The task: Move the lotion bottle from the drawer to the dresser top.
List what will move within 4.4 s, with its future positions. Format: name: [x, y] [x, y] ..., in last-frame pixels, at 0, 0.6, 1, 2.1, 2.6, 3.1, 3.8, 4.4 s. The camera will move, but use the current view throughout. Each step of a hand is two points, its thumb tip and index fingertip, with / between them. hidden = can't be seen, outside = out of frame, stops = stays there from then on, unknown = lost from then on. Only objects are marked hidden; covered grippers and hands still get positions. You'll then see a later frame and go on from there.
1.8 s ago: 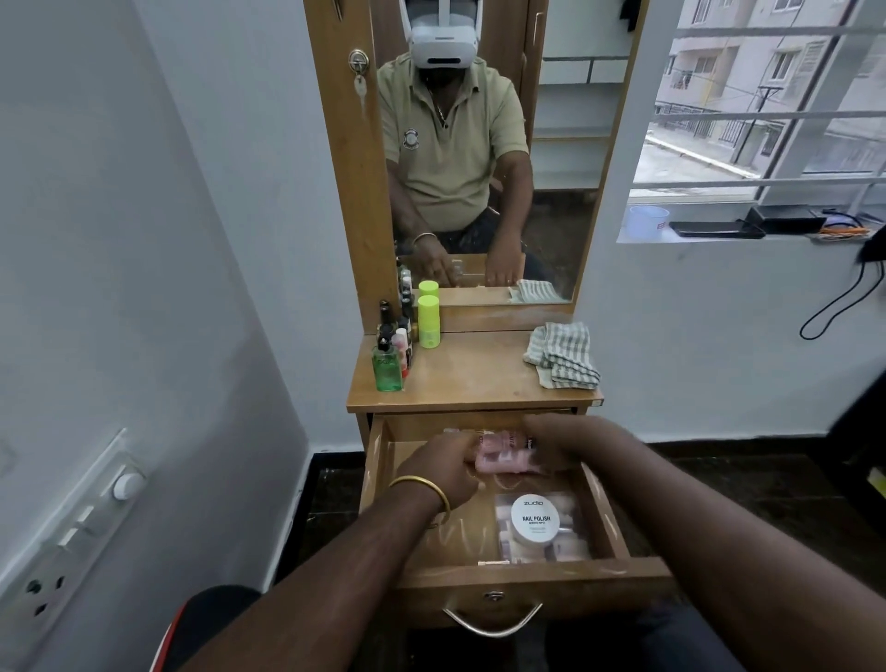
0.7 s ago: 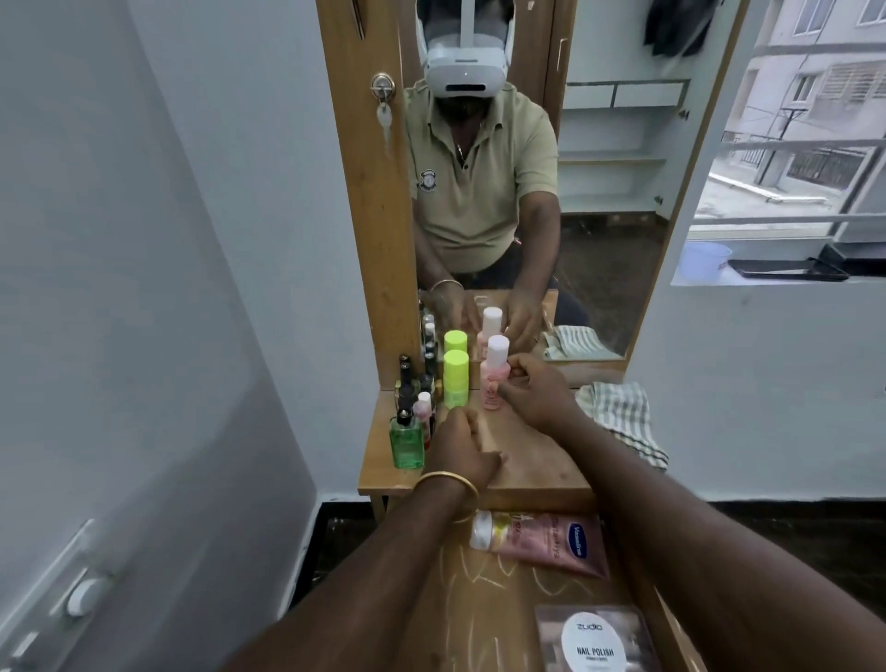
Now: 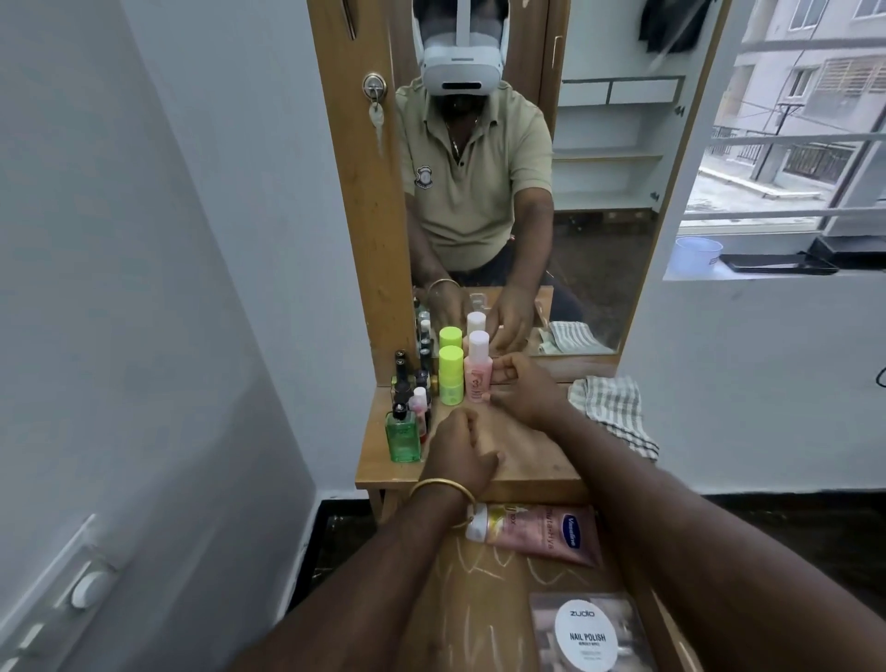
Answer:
pink Vaseline lotion tube: [536, 531] [536, 531] [538, 530] [517, 527] [526, 537] [497, 460] [465, 313] [476, 328]
round white nail polish remover jar: [586, 636] [586, 636] [570, 628] [552, 555] [566, 575] [551, 583] [464, 446] [465, 448]
left hand: [500, 453]/[478, 418] [504, 526]/[492, 492] [510, 579]/[497, 543] [499, 548]/[504, 521] [495, 546]/[495, 521] [489, 569]/[459, 503] [497, 372]/[457, 314] [502, 373]/[466, 333]
right hand: [483, 398]/[495, 370] [556, 553]/[544, 515] outside/[568, 593] [550, 588]/[548, 529] [562, 615]/[554, 546] [548, 623]/[535, 552] [447, 476]/[482, 383] [488, 407]/[480, 367]

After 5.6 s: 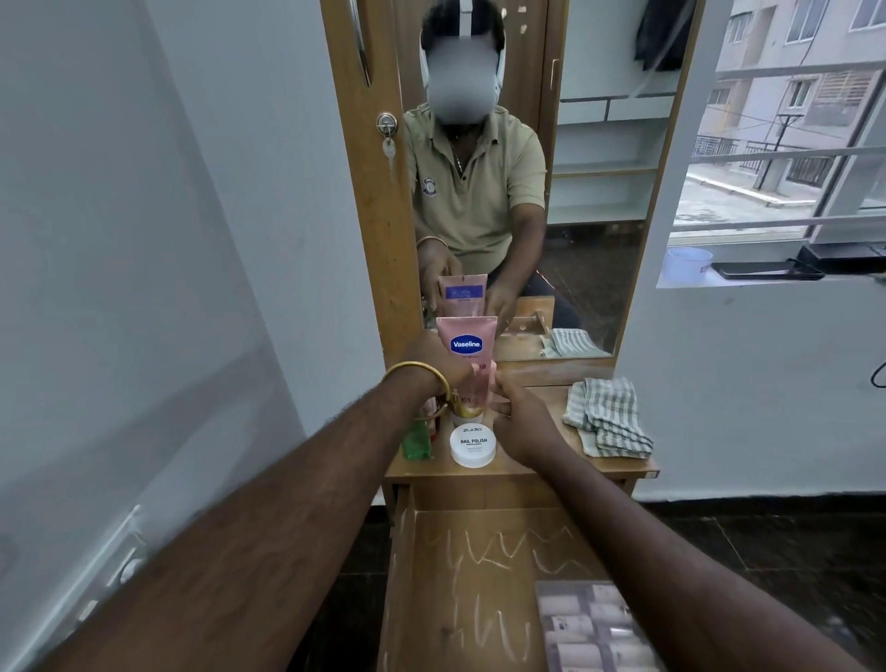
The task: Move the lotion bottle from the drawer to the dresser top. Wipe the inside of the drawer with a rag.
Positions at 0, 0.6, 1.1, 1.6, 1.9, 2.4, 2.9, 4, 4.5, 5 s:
clear plastic box of pink items: [595, 630] [595, 630] [590, 630] [597, 625] [575, 542] [544, 464] [540, 438] [534, 433] stops
green and white striped rag: [608, 417] [608, 417] [608, 417] [608, 417] [608, 417] [608, 417] [602, 407] [479, 535] [390, 496] [394, 500]
left hand: [485, 370]/[459, 349] [549, 558]/[539, 535] [559, 608]/[548, 571] [554, 589]/[556, 582] [519, 530]/[523, 522] [524, 494]/[519, 488] [536, 463]/[534, 467] [326, 530]/[367, 520] [359, 510]/[396, 502] [361, 510]/[398, 508]
right hand: [506, 422]/[480, 380] [595, 584]/[581, 568] [612, 612]/[585, 576] [615, 597]/[584, 562] [612, 506]/[614, 457] [563, 499]/[578, 469] [596, 425]/[603, 417] [471, 537]/[465, 520] [400, 517]/[395, 501] [419, 524]/[402, 504]

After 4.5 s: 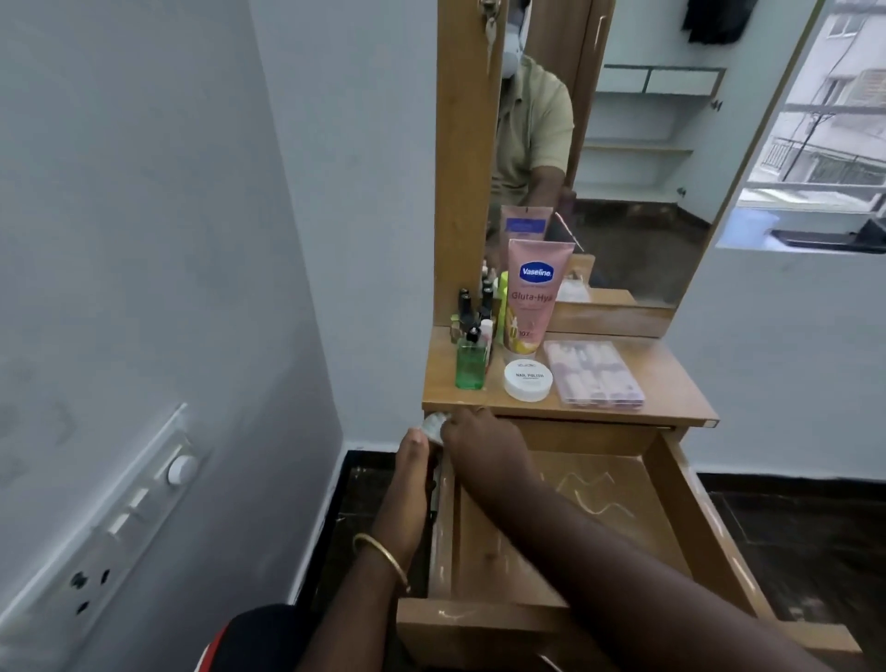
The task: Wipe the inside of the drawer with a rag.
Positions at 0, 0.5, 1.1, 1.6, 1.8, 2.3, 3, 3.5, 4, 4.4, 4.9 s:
green and white striped rag: [435, 427] [439, 431] [443, 432] [505, 501] [492, 467] [439, 469] [444, 447] [444, 467] [446, 523] [447, 501] [448, 532]
left hand: [419, 427]/[445, 430] [420, 428]/[446, 436] [415, 427]/[446, 439] [404, 432]/[442, 438] [396, 431]/[425, 427] [399, 435]/[455, 443] [390, 428]/[430, 438] [387, 428]/[418, 443] [382, 431]/[412, 440] [378, 437]/[412, 445] [378, 452]/[413, 461]
right hand: [455, 442]/[447, 427] [472, 451]/[452, 432] [476, 454]/[452, 425] [510, 466]/[501, 465] [486, 451]/[490, 434] [458, 504]/[435, 472] [467, 479]/[433, 432] [466, 490]/[430, 451] [470, 558]/[425, 504] [467, 529]/[426, 486] [493, 556]/[424, 536]

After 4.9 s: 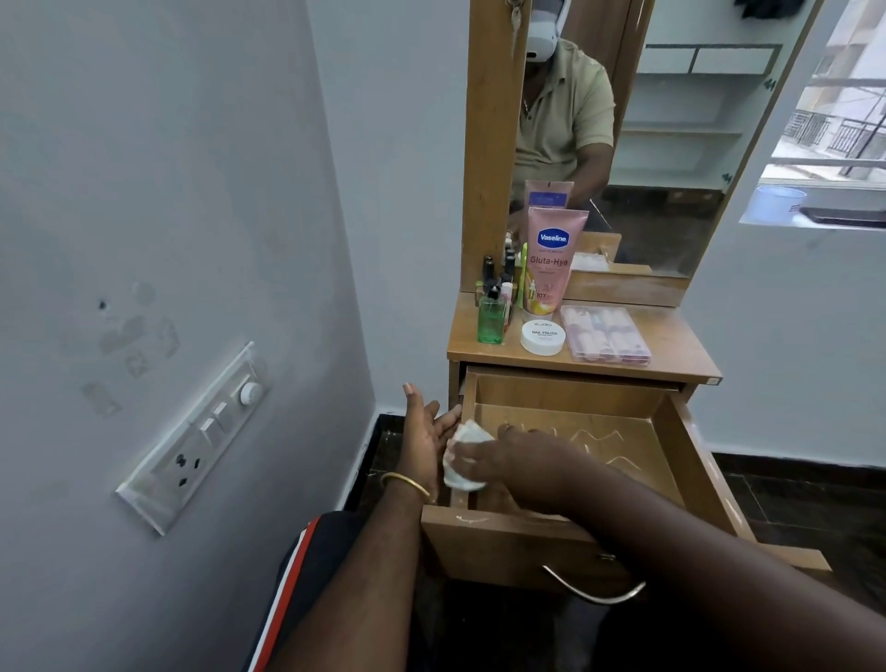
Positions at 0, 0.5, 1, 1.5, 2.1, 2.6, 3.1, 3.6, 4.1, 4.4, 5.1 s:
green and white striped rag: [465, 456] [462, 468] [464, 384] [462, 474] [491, 418] [479, 421] [475, 413] [479, 418] [490, 424] [459, 416] [465, 479]
left hand: [409, 380]/[438, 401] [409, 382]/[445, 395] [408, 384]/[438, 396] [401, 387]/[444, 402] [409, 384]/[443, 395] [419, 382]/[452, 391] [419, 381]/[453, 392] [419, 381]/[451, 393] [418, 380]/[453, 390] [413, 381]/[454, 393] [412, 382]/[452, 402]
right hand: [503, 476]/[445, 456] [491, 482]/[443, 472] [500, 408]/[453, 372] [483, 494]/[440, 464] [496, 401]/[479, 379] [487, 379]/[487, 391] [484, 386]/[481, 384] [487, 382]/[481, 387] [483, 402]/[476, 386] [474, 436]/[449, 408] [498, 494]/[460, 483]

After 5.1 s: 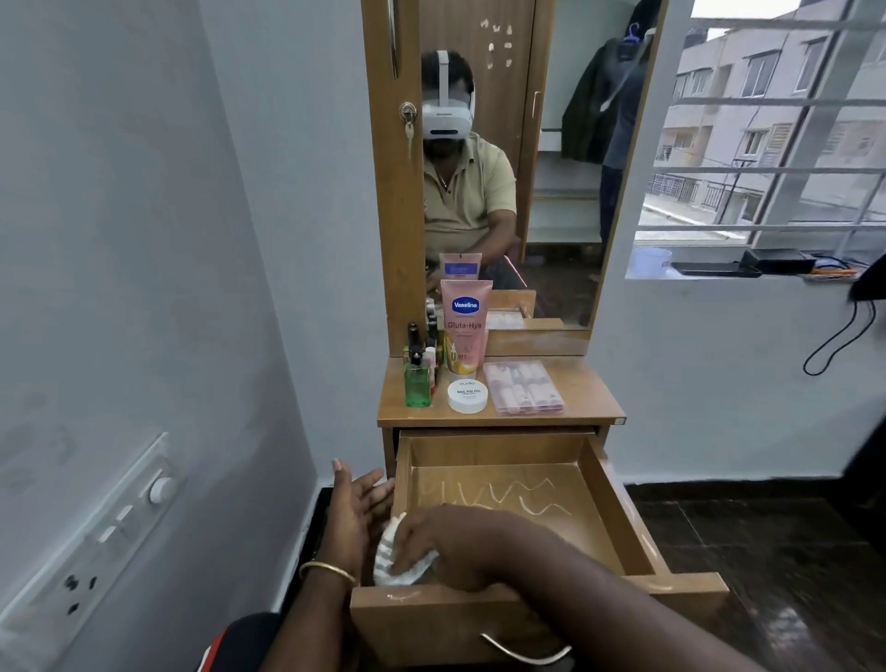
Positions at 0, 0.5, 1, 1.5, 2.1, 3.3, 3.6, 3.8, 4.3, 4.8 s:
green and white striped rag: [397, 553] [362, 575] [410, 584] [459, 583] [559, 581] [543, 585] [731, 574] [704, 536] [674, 583] [379, 597]
left hand: [338, 457]/[384, 471] [335, 458]/[380, 476] [356, 447]/[384, 459] [413, 439]/[435, 451] [415, 454]/[448, 470] [441, 459]/[464, 486] [434, 459]/[462, 486] [431, 458]/[463, 486] [380, 450]/[434, 467] [296, 461]/[362, 472]
right hand: [431, 564]/[393, 558] [408, 570]/[352, 577] [443, 606]/[404, 599] [485, 593]/[453, 588] [591, 583]/[558, 586] [574, 619]/[552, 616] [790, 593]/[745, 593] [745, 553]/[699, 535] [716, 606]/[686, 603] [410, 613]/[374, 604]

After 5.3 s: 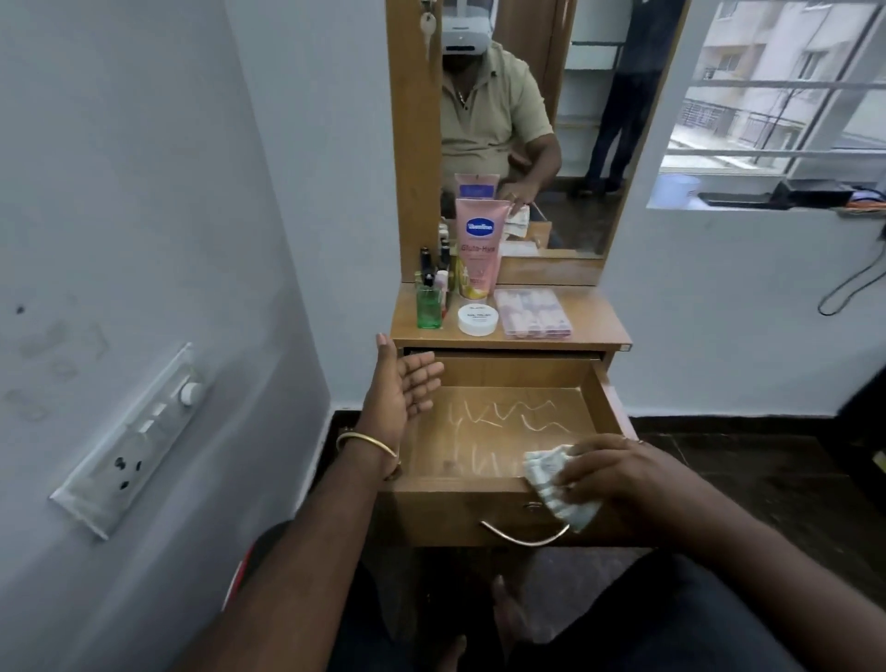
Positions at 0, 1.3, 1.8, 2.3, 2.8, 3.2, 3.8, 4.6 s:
green and white striped rag: [559, 484] [637, 447] [628, 447] [605, 389] [590, 369] [624, 427] [588, 368] [534, 444]
left hand: [380, 336]/[436, 353] [559, 376]/[575, 410] [553, 375]/[574, 413] [580, 384]/[588, 417] [571, 381]/[586, 413] [546, 371]/[574, 414] [572, 378]/[585, 420] [372, 356]/[425, 373]
right hand: [585, 526]/[567, 511] [655, 454]/[624, 446] [658, 468]/[625, 450] [620, 412]/[597, 388] [611, 381]/[585, 358] [651, 451]/[605, 421] [596, 376]/[590, 362] [563, 452]/[519, 440]

